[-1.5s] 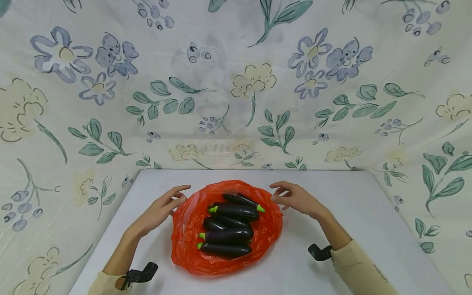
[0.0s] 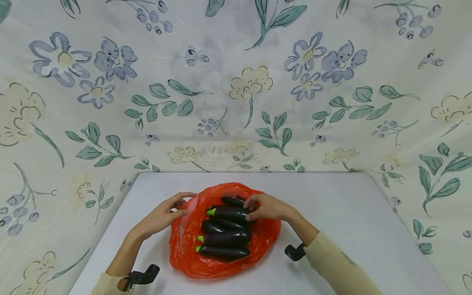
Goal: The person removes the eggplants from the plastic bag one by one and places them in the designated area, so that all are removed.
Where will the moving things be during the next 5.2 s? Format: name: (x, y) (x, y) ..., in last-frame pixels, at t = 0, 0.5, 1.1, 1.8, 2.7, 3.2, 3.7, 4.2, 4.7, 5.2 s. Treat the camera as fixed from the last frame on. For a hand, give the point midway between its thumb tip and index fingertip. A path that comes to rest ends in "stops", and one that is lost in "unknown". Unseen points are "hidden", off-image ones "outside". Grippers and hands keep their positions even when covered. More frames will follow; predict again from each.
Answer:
dark eggplant with green stem: (233, 215) (233, 215) (232, 213) (246, 203) (270, 188) (280, 191) (284, 200) stops
right hand: (233, 212) (231, 213) (231, 211) (246, 204) (264, 191) (271, 193) (274, 201) stops

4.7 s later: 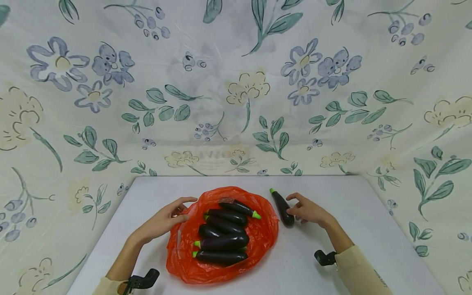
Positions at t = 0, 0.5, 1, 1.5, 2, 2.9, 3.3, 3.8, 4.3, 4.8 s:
dark purple eggplant with green stem: (223, 243) (223, 243) (223, 243) (223, 243) (223, 243) (221, 244) (221, 243) (224, 234) (228, 224) (233, 215)
right hand: (274, 205) (274, 202) (259, 204) (240, 217) (226, 229) (225, 236) (227, 235) (227, 230) (227, 225) (228, 220)

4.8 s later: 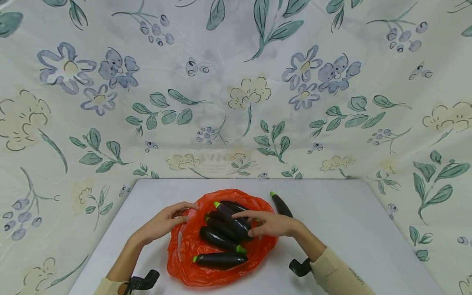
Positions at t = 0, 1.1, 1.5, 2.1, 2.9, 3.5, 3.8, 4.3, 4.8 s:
dark purple eggplant with green stem: (235, 219) (246, 211) (253, 204) (264, 201) (286, 196) (295, 202) (297, 205) (297, 206) (294, 208)
right hand: (229, 224) (240, 214) (246, 210) (257, 205) (275, 200) (283, 203) (285, 205) (284, 209) (286, 209)

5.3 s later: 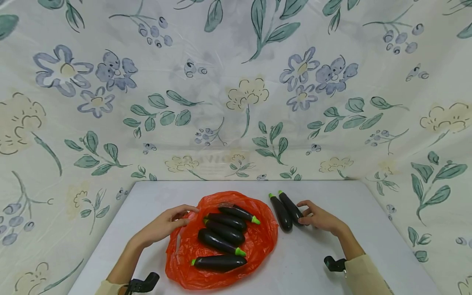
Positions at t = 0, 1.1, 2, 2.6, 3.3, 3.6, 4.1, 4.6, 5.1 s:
right hand: (285, 212) (284, 203) (256, 206) (241, 208) (233, 214) (232, 218) (234, 219) stops

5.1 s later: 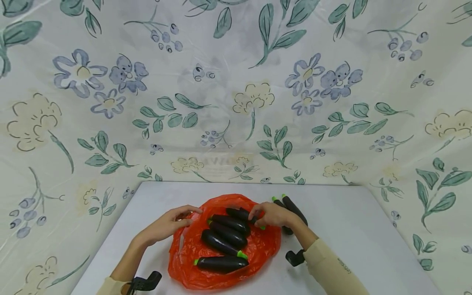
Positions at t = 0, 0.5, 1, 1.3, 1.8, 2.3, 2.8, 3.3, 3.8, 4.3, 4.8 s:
dark eggplant with green stem: (243, 216) (246, 217) (249, 214) (250, 214) (252, 215) (256, 213) (263, 210) (273, 203) (281, 200) (291, 197) (300, 199)
right hand: (241, 221) (243, 222) (247, 221) (248, 221) (253, 221) (258, 220) (264, 216) (271, 209) (278, 206) (285, 203) (292, 205)

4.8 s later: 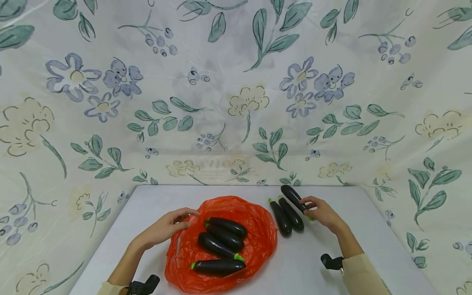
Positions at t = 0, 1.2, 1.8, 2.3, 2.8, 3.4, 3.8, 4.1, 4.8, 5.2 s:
dark eggplant with green stem: (295, 200) (296, 209) stops
right hand: (288, 206) (291, 212) (290, 207) (278, 203) (258, 204) (236, 215) (226, 219) stops

